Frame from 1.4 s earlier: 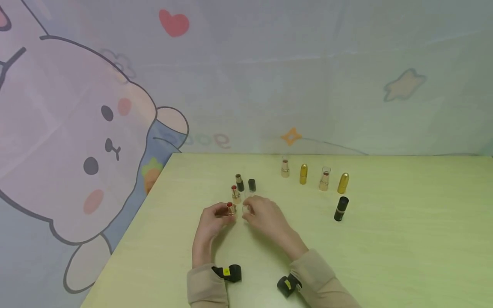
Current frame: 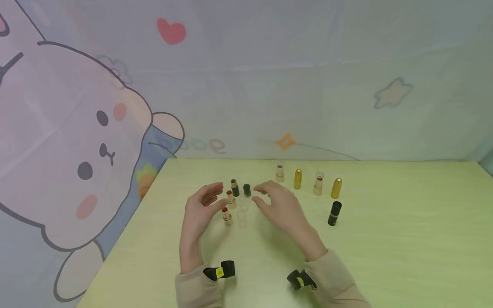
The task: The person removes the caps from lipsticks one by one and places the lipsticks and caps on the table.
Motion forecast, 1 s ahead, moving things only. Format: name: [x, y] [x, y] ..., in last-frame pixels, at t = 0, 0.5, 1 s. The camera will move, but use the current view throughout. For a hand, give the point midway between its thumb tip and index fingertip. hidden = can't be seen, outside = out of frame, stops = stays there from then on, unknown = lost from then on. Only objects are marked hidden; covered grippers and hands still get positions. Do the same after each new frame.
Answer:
left hand: [234, 189] [258, 183] [297, 186]
right hand: [259, 190] [284, 181] [322, 184]

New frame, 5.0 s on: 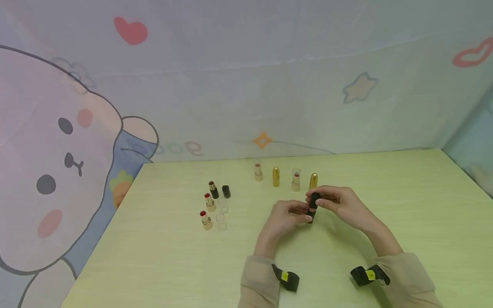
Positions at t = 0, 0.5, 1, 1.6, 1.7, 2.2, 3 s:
pink lipstick with black base: [310, 216] [308, 215] [304, 213] [296, 210] [295, 210] [278, 215] [247, 233]
round black lipstick cap: [314, 200] [314, 199] [311, 198] [309, 192] [312, 191] [302, 203] [262, 230]
left hand: [313, 209] [312, 208] [308, 207] [301, 205] [300, 205] [285, 210] [256, 228]
right hand: [313, 194] [312, 193] [310, 192] [309, 187] [310, 186] [301, 198] [264, 223]

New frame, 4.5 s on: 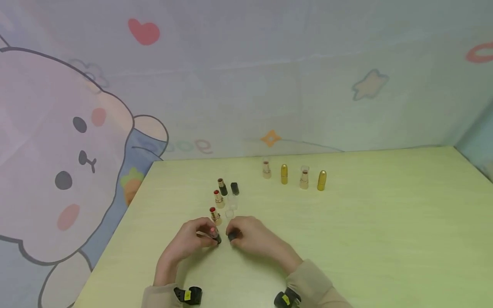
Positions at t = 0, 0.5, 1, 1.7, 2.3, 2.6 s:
left hand: [226, 231] [226, 232] [231, 229] [236, 217] [245, 195] [255, 185]
right hand: [237, 232] [237, 234] [235, 231] [236, 216] [251, 196] [262, 183]

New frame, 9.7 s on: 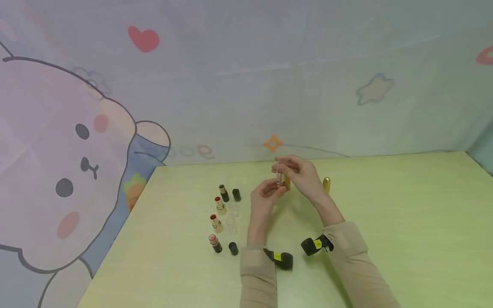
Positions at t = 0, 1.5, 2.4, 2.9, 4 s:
red lipstick with pale gold base: [280, 181] [265, 185] [266, 192] [266, 192] hidden
clear lipstick cap: [280, 169] [277, 183] [276, 192] [276, 195] hidden
left hand: [287, 182] [274, 183] [275, 192] [273, 189] [286, 173]
right hand: [281, 161] [280, 179] [279, 189] [279, 186] [291, 164]

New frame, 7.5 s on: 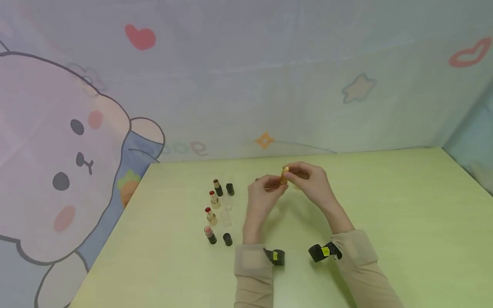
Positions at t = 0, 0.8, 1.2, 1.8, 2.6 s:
gold lipstick body: [283, 181] [282, 182] [282, 182] [278, 184] [262, 193]
gold bullet-shaped lipstick cap: [285, 173] [284, 174] [285, 174] [287, 172] [276, 190]
left hand: [289, 180] [288, 182] [287, 184] [283, 186] [268, 191]
right hand: [288, 170] [286, 170] [287, 169] [290, 167] [280, 185]

